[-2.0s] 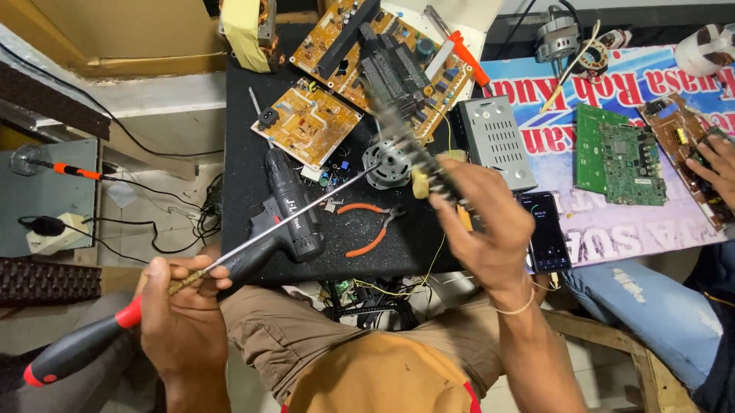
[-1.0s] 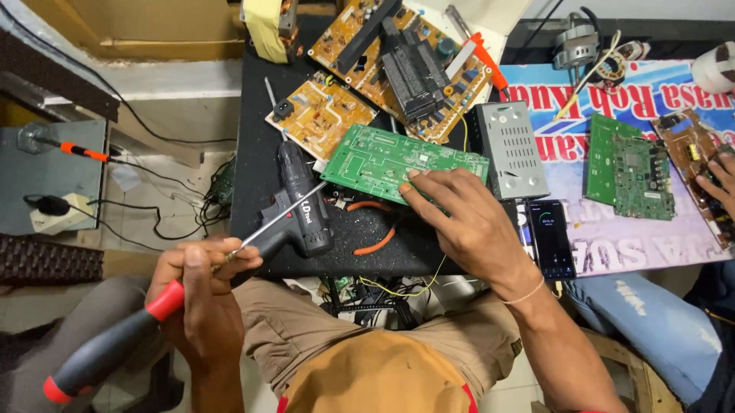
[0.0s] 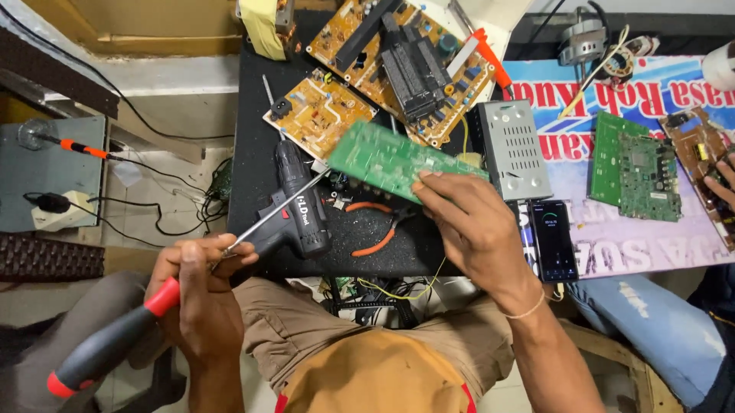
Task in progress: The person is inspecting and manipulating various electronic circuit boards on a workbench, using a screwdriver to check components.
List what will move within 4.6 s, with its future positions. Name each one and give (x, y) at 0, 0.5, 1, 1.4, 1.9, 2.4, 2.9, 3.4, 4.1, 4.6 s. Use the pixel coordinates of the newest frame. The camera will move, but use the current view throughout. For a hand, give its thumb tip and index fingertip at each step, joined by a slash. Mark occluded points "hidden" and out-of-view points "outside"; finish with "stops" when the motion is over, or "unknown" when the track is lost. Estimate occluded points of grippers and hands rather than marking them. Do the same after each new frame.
green circuit board with RCA jacks: (407, 166) (404, 163) (400, 166) (395, 178) (414, 175) (414, 173) (413, 176) (416, 177) (420, 176) (423, 177)
long screwdriver with red and black handle: (211, 266) (208, 262) (210, 261) (211, 263) (214, 260) (183, 267) (191, 286) (204, 291) (227, 298) (221, 267)
left hand: (190, 248)/(215, 256) (186, 247)/(211, 256) (188, 245)/(213, 253) (189, 247)/(216, 255) (188, 250)/(214, 256) (136, 269)/(167, 275) (134, 276)/(174, 286) (161, 277)/(197, 285) (190, 280)/(218, 297) (193, 249)/(235, 259)
right hand: (430, 203)/(415, 187) (428, 208)/(414, 189) (430, 210)/(407, 195) (428, 216)/(401, 199) (436, 211)/(437, 189) (448, 192)/(454, 164) (449, 193)/(453, 164) (451, 195)/(456, 164) (451, 201)/(461, 167) (453, 203)/(464, 167)

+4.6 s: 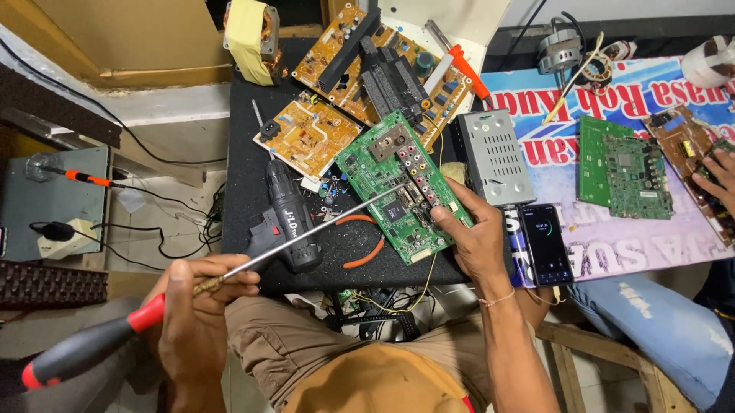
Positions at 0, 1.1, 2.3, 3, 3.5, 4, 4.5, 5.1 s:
green circuit board with RCA jacks: (404, 187) (408, 184) (419, 176) stops
long screwdriver with red and black handle: (211, 283) (228, 282) (206, 286) (222, 299) (228, 315) (234, 317) (260, 334) (325, 319)
left hand: (183, 266)/(225, 275) (215, 272)/(243, 278) (192, 301)/(214, 296) (201, 304)/(229, 303) (218, 319)/(241, 316) (230, 317)/(253, 316) (266, 324)/(285, 329) (361, 284)/(358, 300)
right hand: (434, 210)/(444, 175) (437, 206)/(448, 173) (452, 201)/(459, 170) (457, 203)/(463, 173) (457, 206)/(464, 175) (456, 207)/(465, 173) stops

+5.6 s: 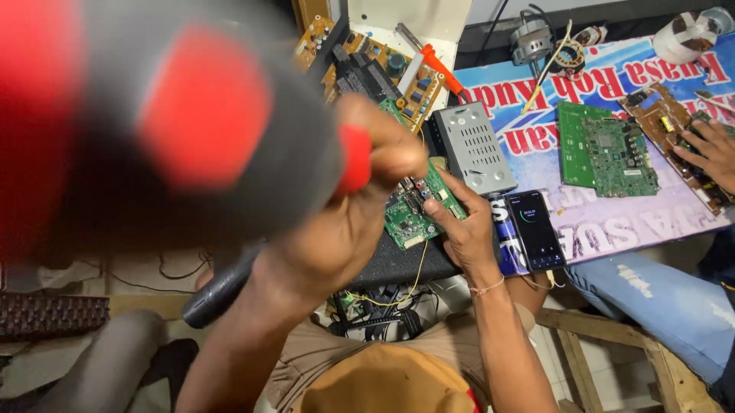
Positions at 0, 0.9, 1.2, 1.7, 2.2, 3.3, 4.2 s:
green circuit board with RCA jacks: (408, 181) (403, 182) (398, 191) (392, 188) (376, 182) (388, 193) (388, 194)
long screwdriver with red and black handle: (347, 158) (438, 44) (384, 76) (236, 153) (168, 214) (163, 260) (173, 269)
left hand: (392, 151)/(417, 165) (468, 70)/(468, 26) (423, 79)/(430, 61) (280, 140)/(319, 151) (189, 188)/(247, 186) (164, 250)/(223, 230) (153, 250)/(178, 211)
right hand: (427, 200)/(435, 166) (420, 200)/(425, 170) (419, 200)/(422, 170) (419, 199)/(422, 170) (390, 214)/(393, 179) (439, 204)/(433, 181) (432, 194)/(423, 177)

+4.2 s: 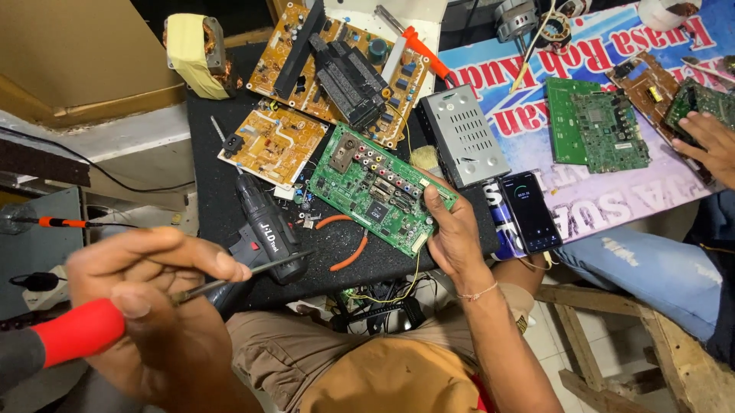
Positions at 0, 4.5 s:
left hand: (127, 295)/(156, 238) (74, 330)/(43, 356)
right hand: (427, 188)/(416, 170) (430, 204)/(435, 171)

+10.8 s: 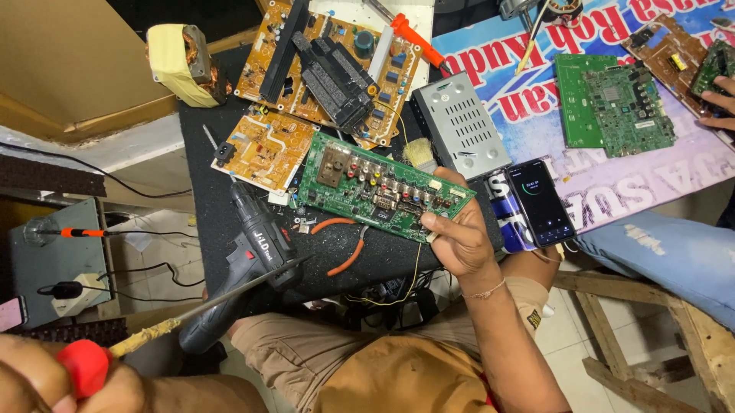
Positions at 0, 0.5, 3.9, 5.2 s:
green circuit board with RCA jacks: (385, 188) (375, 183) (371, 188) (372, 196)
long screwdriver with red and black handle: hidden (138, 345) (220, 372) (293, 364)
right hand: (427, 218)/(435, 172) (426, 208)/(427, 161) (412, 203)/(438, 171) (411, 206)/(427, 177)

